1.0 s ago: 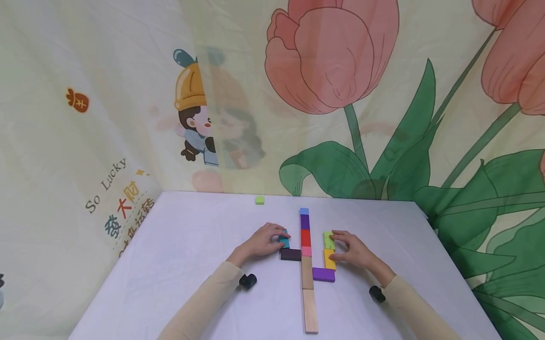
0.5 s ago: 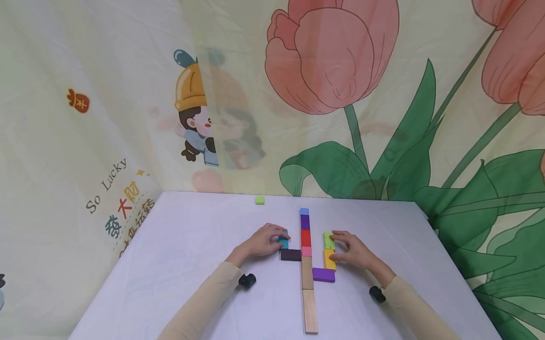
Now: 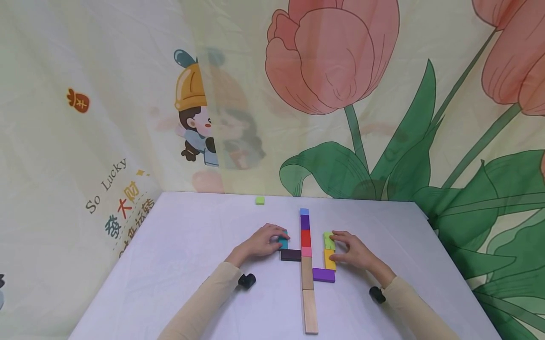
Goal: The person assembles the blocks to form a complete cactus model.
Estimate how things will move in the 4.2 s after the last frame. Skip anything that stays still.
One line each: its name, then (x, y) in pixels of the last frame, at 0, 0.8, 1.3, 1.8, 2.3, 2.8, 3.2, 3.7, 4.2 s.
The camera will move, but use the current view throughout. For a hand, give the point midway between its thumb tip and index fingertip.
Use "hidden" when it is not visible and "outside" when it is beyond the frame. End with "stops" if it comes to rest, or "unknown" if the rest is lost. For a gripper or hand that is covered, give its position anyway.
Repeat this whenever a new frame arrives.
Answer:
small lime green block: (260, 200) (261, 201) (268, 208) (272, 212) (281, 225) stops
left hand: (284, 243) (262, 201) (267, 210) (274, 216) (280, 228) (286, 235) (287, 240) stops

